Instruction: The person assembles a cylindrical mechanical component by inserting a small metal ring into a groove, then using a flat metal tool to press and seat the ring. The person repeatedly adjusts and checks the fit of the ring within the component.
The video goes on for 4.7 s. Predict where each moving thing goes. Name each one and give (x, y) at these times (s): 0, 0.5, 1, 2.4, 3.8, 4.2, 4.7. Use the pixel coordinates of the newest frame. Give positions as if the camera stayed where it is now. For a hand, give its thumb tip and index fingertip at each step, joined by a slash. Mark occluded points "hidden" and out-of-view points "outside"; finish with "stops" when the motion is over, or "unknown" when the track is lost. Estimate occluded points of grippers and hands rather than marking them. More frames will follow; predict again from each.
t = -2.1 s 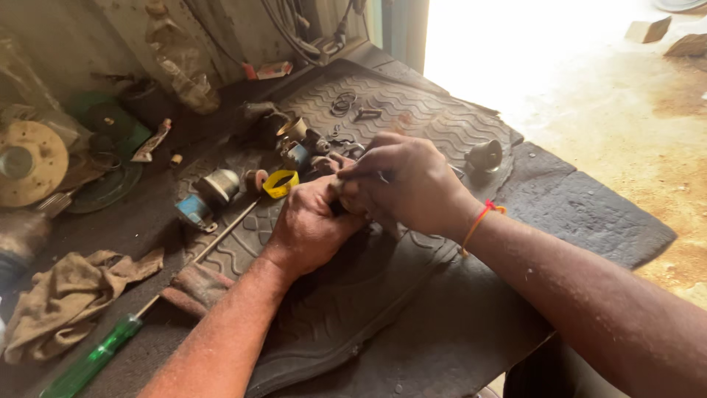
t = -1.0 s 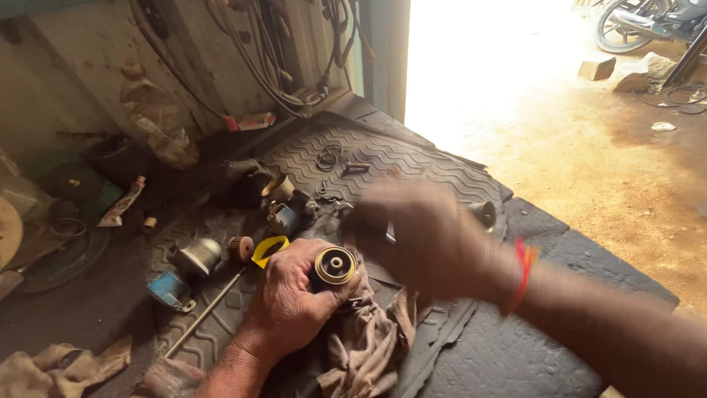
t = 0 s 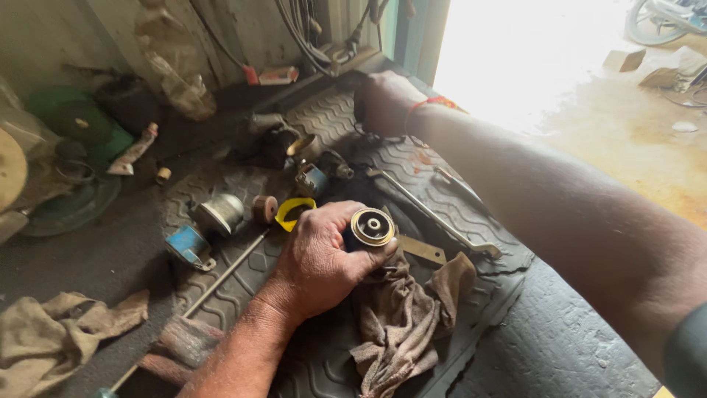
cylindrical brass and blue component: (370, 229) (380, 235) (382, 244) (386, 245) (380, 244) (381, 245) (382, 252)
left hand: (393, 244)/(380, 237) (401, 255)/(394, 246) (409, 269)/(399, 251) (413, 267)/(407, 250) (382, 266)/(387, 243) (374, 267)/(390, 239) (370, 271)/(394, 244)
right hand: (368, 117)/(359, 117) (465, 201)/(452, 201) (444, 193)/(435, 188) (415, 251)/(385, 219) (397, 261)/(372, 230) (400, 255)/(378, 232) (403, 246)/(388, 240)

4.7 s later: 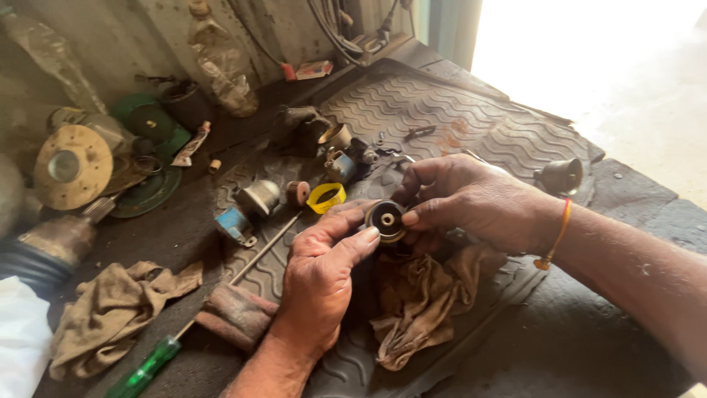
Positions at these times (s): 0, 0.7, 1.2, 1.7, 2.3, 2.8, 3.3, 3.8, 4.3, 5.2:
cylindrical brass and blue component: (386, 220) (386, 228) (388, 228) (357, 218) (353, 216) (369, 240) (363, 221) (361, 225) (349, 216) (351, 216)
greasy pinkish-brown rag: (422, 301) (422, 301) (422, 301) (422, 301) (419, 302) (419, 280) (441, 235) (425, 263) (410, 267) (428, 264)
thin dark ring: (386, 219) (386, 227) (388, 226) (361, 214) (356, 212) (362, 214) (368, 217) (361, 215) (353, 212) (355, 213)
left hand: (372, 235)/(395, 212) (365, 223)/(387, 214) (367, 205)/(389, 207) (372, 228)/(347, 215) (363, 231)/(349, 210) (361, 245)/(373, 212) (372, 232)/(356, 214) (369, 235)/(357, 217) (371, 221)/(352, 214) (370, 225)/(354, 213)
right hand: (405, 214)/(394, 210) (407, 219)/(405, 222) (403, 200)/(397, 212) (424, 224)/(431, 211) (380, 226)/(382, 207) (387, 190)/(398, 187) (456, 127)/(440, 123) (370, 206)/(382, 200) (380, 257)/(380, 249) (400, 199)/(400, 190)

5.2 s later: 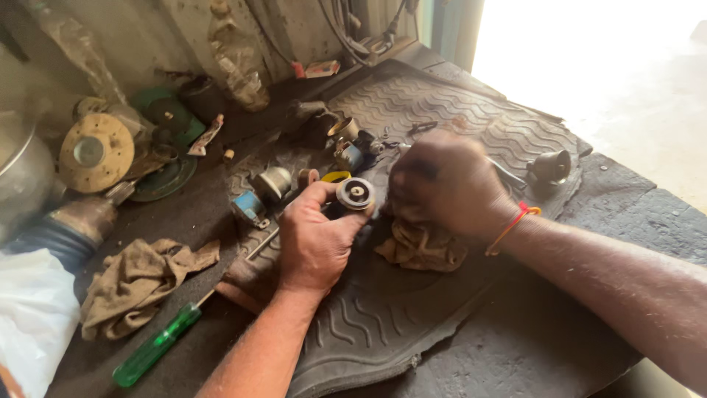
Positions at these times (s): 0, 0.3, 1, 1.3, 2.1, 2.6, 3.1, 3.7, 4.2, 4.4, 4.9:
cylindrical brass and blue component: (353, 196) (361, 198) (363, 208) (374, 205) (336, 191) (345, 198) (348, 204) (358, 198) (373, 214) (375, 222) (372, 222)
greasy pinkish-brown rag: (422, 238) (417, 241) (420, 242) (423, 238) (411, 255) (407, 252) (404, 256) (403, 210) (414, 248) stops
thin dark ring: (357, 192) (363, 196) (373, 201) (378, 203) (333, 181) (339, 172) (341, 181) (350, 175) (365, 190) (371, 196) (367, 198)
flat metal blade with a hole: hidden hidden hidden hidden hidden hidden hidden (446, 187) (446, 187) (428, 195) (445, 160)
left hand: (370, 204)/(356, 193) (381, 210)/(374, 195) (377, 220)/(363, 206) (381, 216)/(369, 198) (344, 198)/(355, 180) (324, 193)/(351, 170) (332, 198)/(356, 172) (348, 181)/(363, 167) (361, 190)/(378, 172) (365, 199)/(379, 176) (365, 199)/(375, 173)
right hand: (398, 182)/(398, 173) (373, 192)/(371, 182) (371, 186)/(377, 177) (381, 180)/(392, 193) (379, 227)/(377, 205) (380, 242)/(386, 224) (379, 245)/(384, 226) (373, 320)/(384, 297) (436, 185)/(445, 184) (424, 202)/(433, 193) (404, 183)/(400, 166)

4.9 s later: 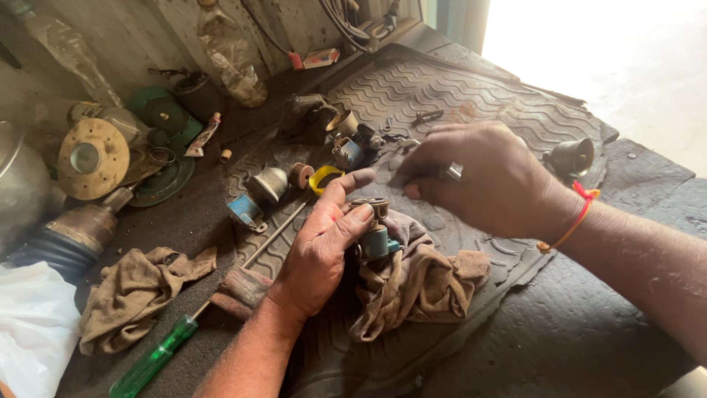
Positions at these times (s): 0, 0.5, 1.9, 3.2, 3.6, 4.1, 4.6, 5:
cylindrical brass and blue component: (374, 229) (376, 226) (370, 209) (369, 210) (372, 209) (379, 210) stops
thin dark ring: (369, 203) (371, 202) (375, 202) (371, 206) (374, 205) (382, 207) stops
flat metal blade with a hole: (442, 172) (415, 187) hidden (400, 177) (397, 181) (401, 186) (405, 194) (406, 200)
left hand: (365, 205)/(378, 175) (368, 211)/(375, 195) (376, 223)/(366, 168) (382, 225)/(368, 188) (387, 219)/(374, 187) (390, 223)/(374, 185) (388, 219)/(365, 171) (391, 221)/(365, 168)
right hand: (408, 187)/(403, 168) (406, 201)/(405, 190) (394, 223)/(388, 217) (414, 180)/(410, 176) (407, 185)/(402, 175) (408, 188)/(403, 182) (407, 194)/(406, 187) (409, 196)/(409, 194)

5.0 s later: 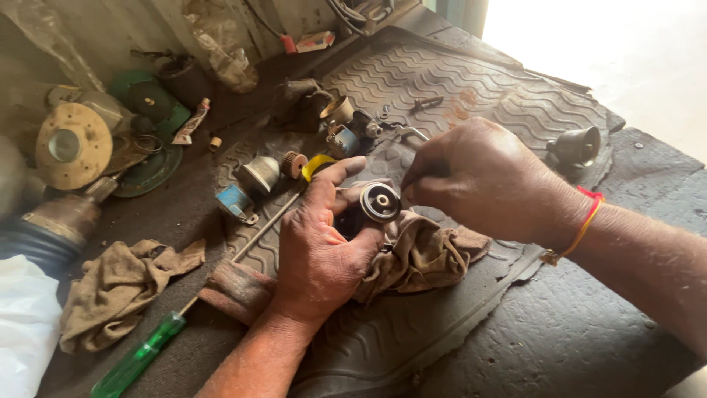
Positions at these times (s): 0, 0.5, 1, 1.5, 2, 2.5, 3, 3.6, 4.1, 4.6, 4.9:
thin dark ring: (380, 201) (374, 198) (374, 200) (402, 198) (433, 196) stops
flat metal blade with a hole: (405, 199) hidden hidden hidden (420, 154) (418, 108) (418, 141) (411, 149) (405, 155) (401, 160) (398, 164)
left hand: (388, 217)/(360, 160) (379, 222)/(352, 155) (382, 223)/(353, 154) (375, 231)/(352, 157) (385, 227)/(357, 158) (382, 231)/(356, 152) (389, 217)/(349, 149) (392, 216)/(355, 160) (395, 218)/(355, 160) (397, 219)/(354, 153) (397, 220)/(353, 151)
right hand: (407, 190)/(407, 188) (399, 180)/(391, 178) (389, 220)/(381, 206) (408, 142)/(409, 145) (430, 145)/(396, 120) (414, 129)/(409, 131) (406, 165)/(445, 167) (403, 172)/(418, 172) (394, 170)/(413, 164) (388, 177)/(407, 166) (390, 180)/(405, 167)

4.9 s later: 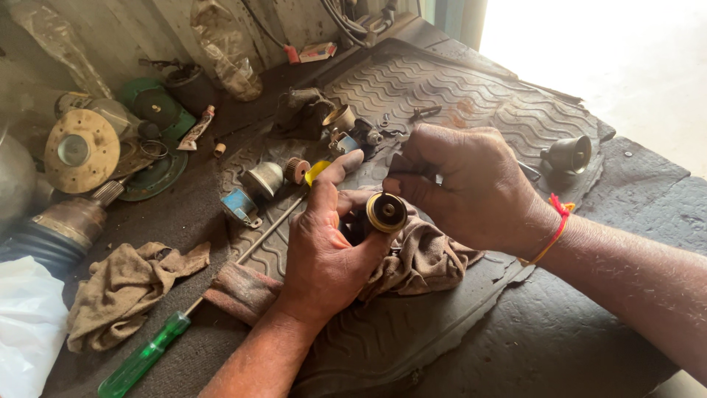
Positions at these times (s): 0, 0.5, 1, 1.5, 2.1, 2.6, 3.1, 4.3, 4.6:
cylindrical brass and blue component: (383, 214) (389, 218) (391, 212) (390, 208) (393, 206) (393, 206) (391, 214) (269, 139) (330, 158)
greasy pinkish-brown rag: (420, 260) (420, 260) (420, 260) (420, 260) (420, 260) (420, 260) (420, 260) (366, 261) (359, 291)
flat metal blade with a hole: (398, 168) (391, 175) (400, 167) (409, 158) (409, 160) (414, 169) hidden hidden hidden
left hand: (397, 221)/(354, 155) (402, 227)/(365, 156) (402, 222)/(368, 153) (401, 215)/(362, 155) (403, 217)/(362, 153) (404, 217)/(364, 153) (398, 224)/(370, 155) (283, 145)/(269, 133) (343, 168)/(338, 161)
right hand: (390, 183)/(404, 171) (385, 192)/(398, 176) (376, 188)/(386, 177) (398, 170)/(394, 153) (398, 176)/(391, 155) (394, 178)/(393, 163) (378, 206)/(371, 195) (379, 227)/(368, 222) (426, 120)/(413, 120)

